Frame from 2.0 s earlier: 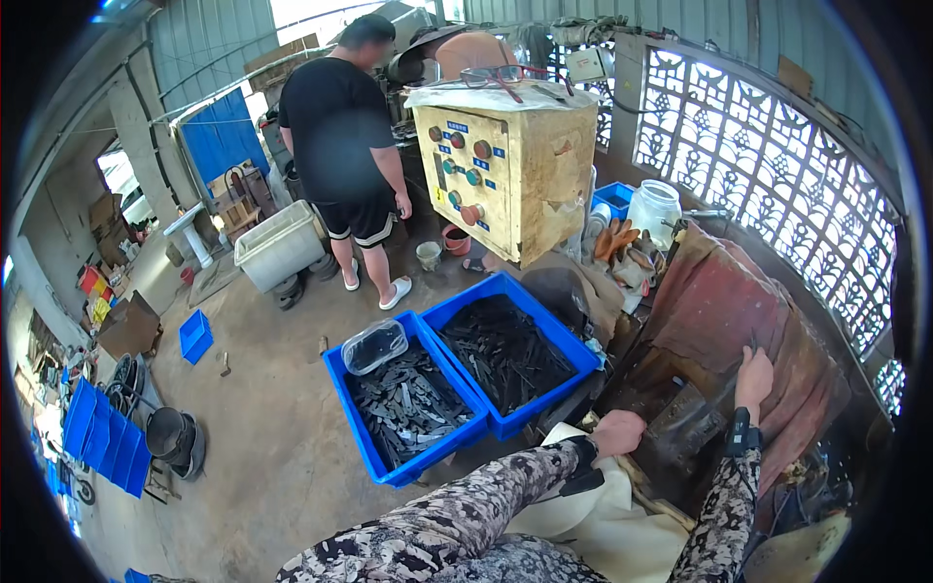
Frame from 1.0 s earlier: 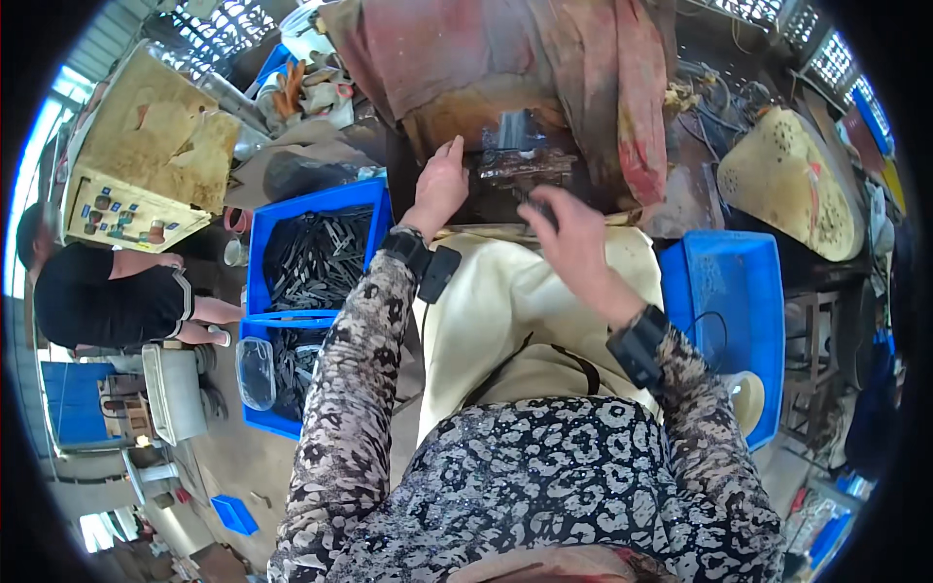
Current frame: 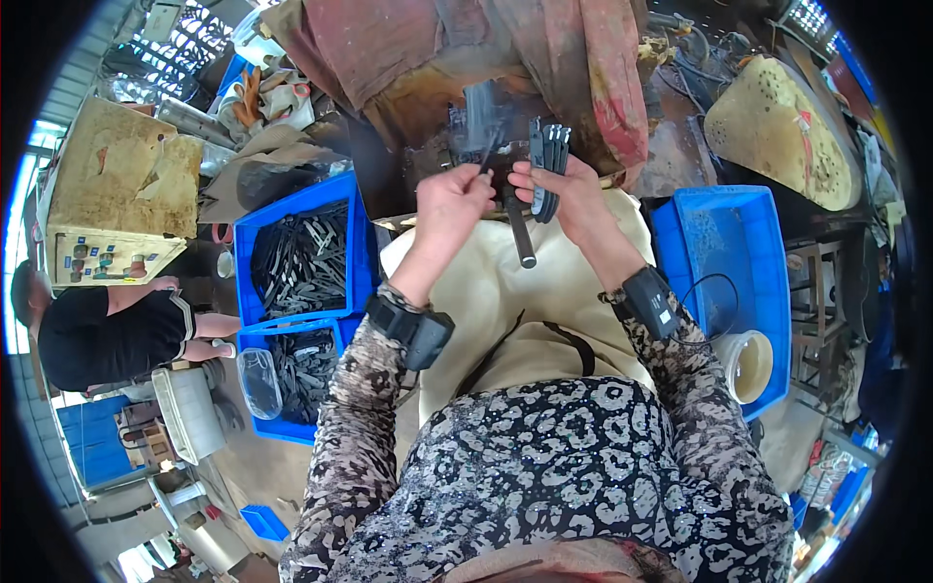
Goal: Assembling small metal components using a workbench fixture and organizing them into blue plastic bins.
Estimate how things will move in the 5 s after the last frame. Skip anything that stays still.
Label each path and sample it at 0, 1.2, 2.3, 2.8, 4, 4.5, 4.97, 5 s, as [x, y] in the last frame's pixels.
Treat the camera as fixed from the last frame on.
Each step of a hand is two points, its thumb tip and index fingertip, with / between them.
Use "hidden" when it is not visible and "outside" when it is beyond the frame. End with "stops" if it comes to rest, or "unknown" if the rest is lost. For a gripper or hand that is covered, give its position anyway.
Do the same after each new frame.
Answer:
bunch of dark metal blades: [548, 168] [559, 175] [572, 192] [575, 202] [590, 191] stops
hinged metal fixture with lever handle: [507, 182] [507, 182] [507, 182] [507, 182] [497, 138] [502, 169] stops
single dark metal blade: hidden hidden [389, 147] [485, 150] hidden [490, 148] stops
left hand: [483, 175]/[486, 182] [322, 232]/[326, 227] [388, 156]/[389, 146] [457, 163]/[475, 151] [495, 160]/[499, 134] [517, 261]/[529, 245] [524, 270]/[533, 253] [523, 269]/[534, 253]
right hand: [533, 170]/[527, 158] [563, 179]/[554, 181] [573, 193]/[566, 193] [577, 205]/[569, 205] [590, 189]/[582, 189] stops

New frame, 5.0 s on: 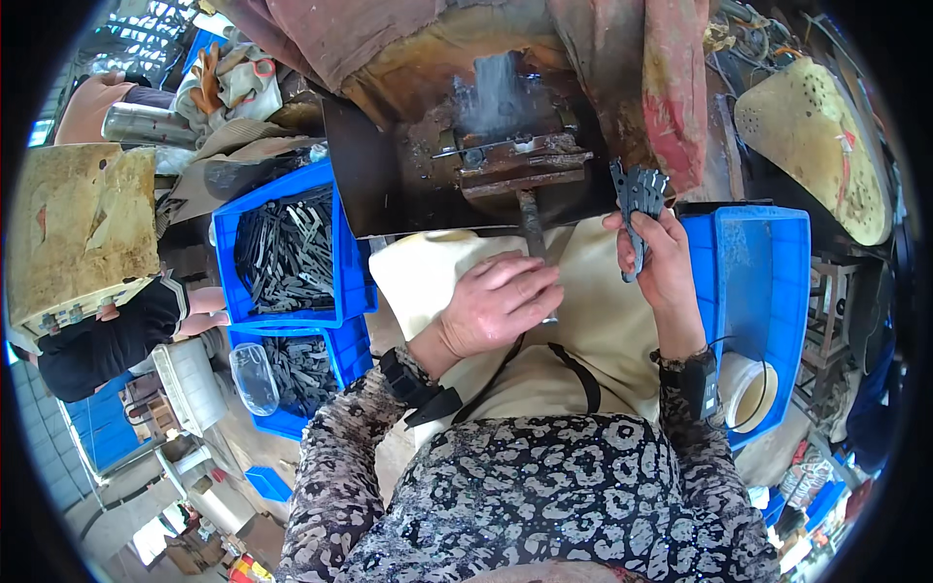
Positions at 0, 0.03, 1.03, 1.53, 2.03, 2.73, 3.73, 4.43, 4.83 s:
bunch of dark metal blades: [637, 211] [638, 209] [615, 172] [607, 173] [630, 178] [650, 184] [631, 214] stops
single dark metal blade: [507, 141] [507, 141] [524, 117] [577, 146] hidden hidden hidden hidden hidden
single dark metal blade: hidden hidden hidden hidden hidden [317, 246] [504, 133] stops
left hand: [542, 304]/[555, 291] [541, 305]/[557, 292] [464, 183]/[475, 150] [532, 223]/[535, 175] [374, 236]/[374, 236] [337, 243]/[332, 250] [468, 140]/[490, 123] [462, 149]/[496, 135] [443, 167]/[474, 142]
right hand: [638, 214]/[628, 210] [637, 215]/[627, 210] [613, 176]/[597, 165] [590, 167]/[576, 147] [606, 178]/[612, 147] [631, 186]/[648, 147] [620, 212]/[615, 194] stops

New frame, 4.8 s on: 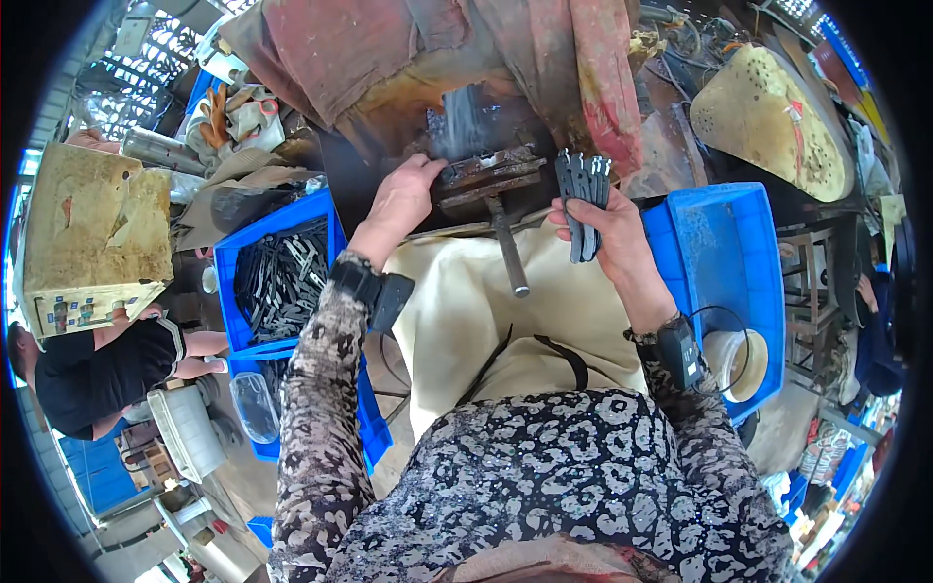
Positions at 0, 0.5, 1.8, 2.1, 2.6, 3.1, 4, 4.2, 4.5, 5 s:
bunch of dark metal blades: [583, 200] [593, 184] [577, 201] [573, 209] [558, 224] [549, 230] [545, 244] [524, 247] [540, 243] [545, 217]
hinged metal fixture with lever handle: [490, 181] [489, 171] [474, 122] stops
left hand: [426, 188]/[451, 165] [509, 244]/[518, 225] [545, 178]/[550, 178] [533, 186]/[536, 186] [525, 201]/[529, 194] [527, 205]/[532, 200] [517, 220]/[520, 204] [510, 222]/[520, 215] [517, 211]/[526, 218] [555, 210]/[551, 219]
right hand: [575, 201]/[571, 189] [580, 189]/[582, 176] [566, 204]/[565, 182] [560, 210]/[560, 188] [560, 229]/[545, 210] [551, 235]/[539, 205] [539, 231]/[524, 226] [528, 237]/[513, 231] [544, 239]/[524, 242] [538, 251]/[533, 230]

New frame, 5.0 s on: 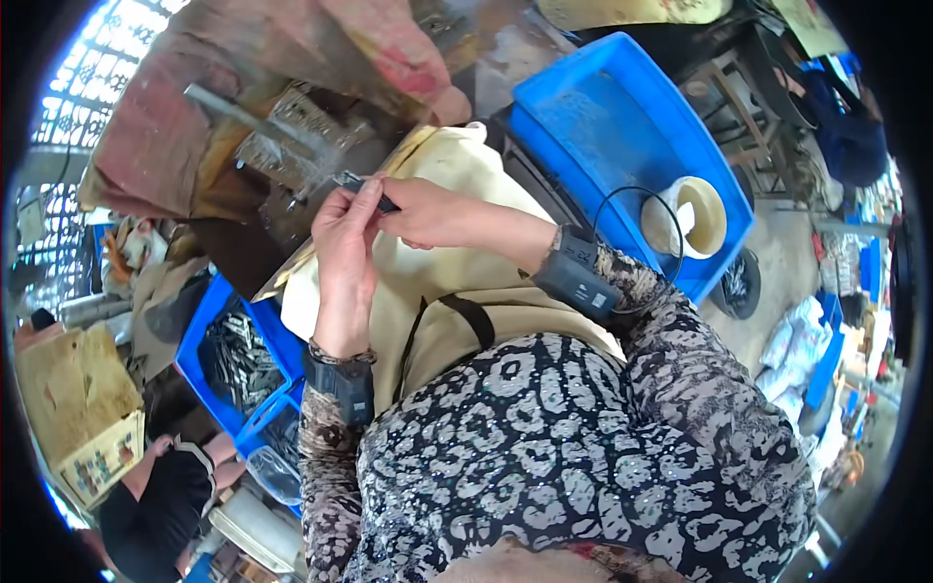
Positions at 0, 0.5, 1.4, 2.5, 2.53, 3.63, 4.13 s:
bunch of dark metal blades: [367, 192] [432, 154] [311, 179] [333, 171] [332, 172] [369, 136] [387, 120]
small bunch of dark metal blades: hidden hidden hidden [338, 121] [334, 124] [372, 137] [390, 119]
left hand: [368, 181]/[372, 190] [415, 139]/[414, 147] [291, 167]/[301, 163] [317, 162]/[321, 157] [318, 161]/[321, 155] [352, 115]/[374, 110] [376, 98]/[381, 92]
right hand: [375, 227]/[372, 208] [444, 174]/[435, 141] [345, 148]/[339, 145] [353, 134]/[362, 139] [348, 138]/[356, 144] [395, 161]/[376, 116] [439, 140]/[399, 89]

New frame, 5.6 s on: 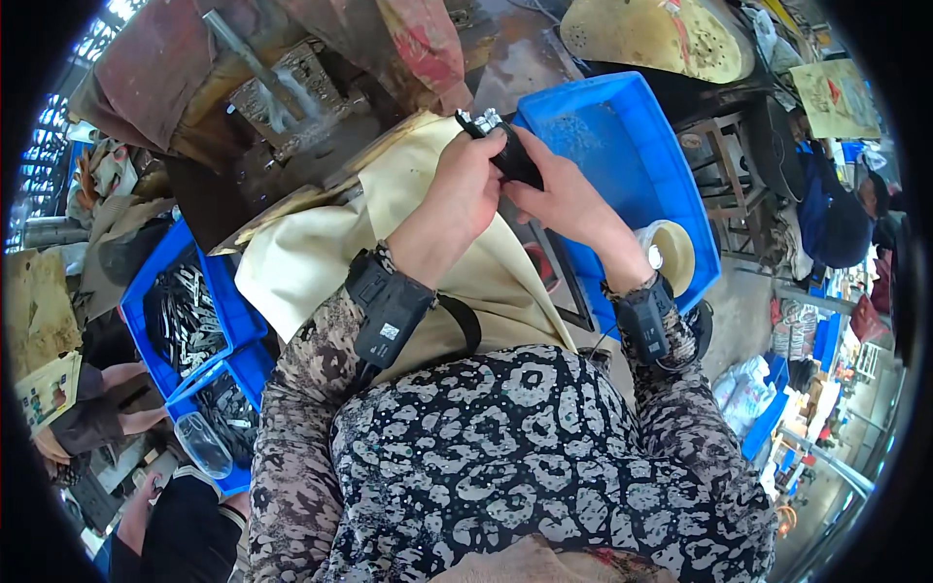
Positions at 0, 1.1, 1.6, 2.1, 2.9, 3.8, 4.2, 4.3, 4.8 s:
bunch of dark metal blades: [503, 149] [621, 221] [657, 197] [527, 157] [638, 188] [684, 273] [625, 145] [610, 136] [618, 145]
small bunch of dark metal blades: [507, 149] hidden [665, 197] [535, 160] [650, 192] [634, 153] [629, 143] [613, 133] [620, 141]
left hand: [499, 131]/[513, 130] [323, 147]/[332, 128] [418, 104]/[423, 94] [543, 150]/[552, 140] [617, 188]/[609, 165] [374, 105]/[357, 107] [391, 109]/[376, 113] [389, 113]/[375, 118] [385, 118]/[377, 123]
right hand: [511, 192]/[507, 141] [603, 224]/[605, 215] [672, 219]/[661, 201] [543, 198]/[555, 142] [644, 216]/[645, 197] [689, 251]/[690, 260] [619, 142]/[617, 150] [604, 130]/[602, 139] [608, 140]/[609, 151]

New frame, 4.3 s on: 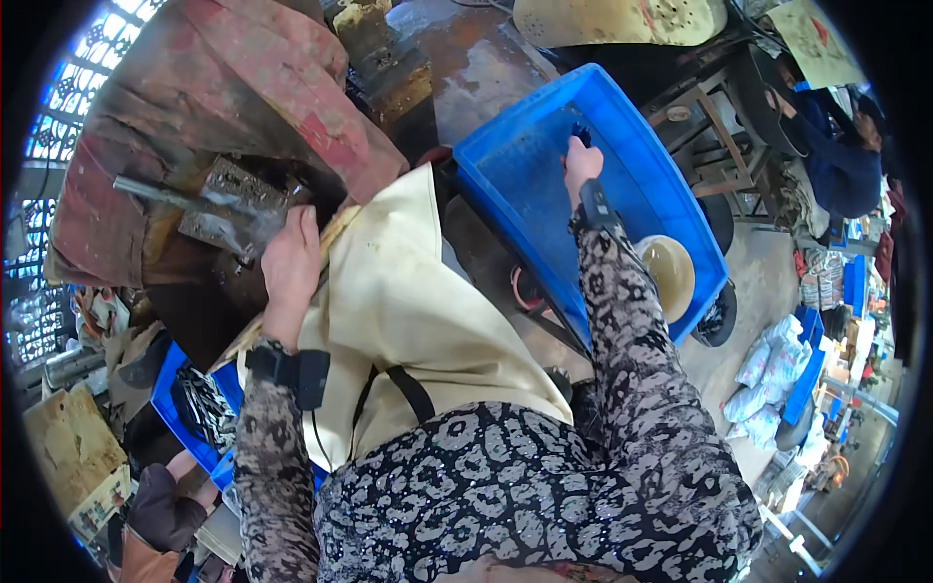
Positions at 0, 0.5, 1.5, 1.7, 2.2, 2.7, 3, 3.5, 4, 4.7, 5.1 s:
stack of dark metal blades: [297, 197] [306, 204] [210, 191] [270, 220] [270, 232] [273, 233] [269, 230] [277, 215] stops
thin black wire loop: hidden hidden hidden hidden hidden hidden [570, 99] [501, 32] outside outside hidden
left hand: [313, 212]/[307, 214] [310, 219]/[309, 220] [235, 193]/[241, 200] [270, 229]/[256, 237] [278, 244]/[268, 251] [280, 242]/[268, 250] [279, 237]/[266, 249] [284, 225]/[273, 238] [290, 224]/[282, 232] [300, 221]/[293, 227] [306, 216]/[302, 222]
right hand: [569, 137]/[570, 146] [580, 143]/[584, 153] [539, 105]/[549, 95] [573, 123]/[584, 119] [566, 120]/[581, 114] [585, 110]/[581, 111] [588, 101]/[583, 109] [537, 48]/[524, 55] [442, 0]/outside outside [247, 132]/[252, 128]

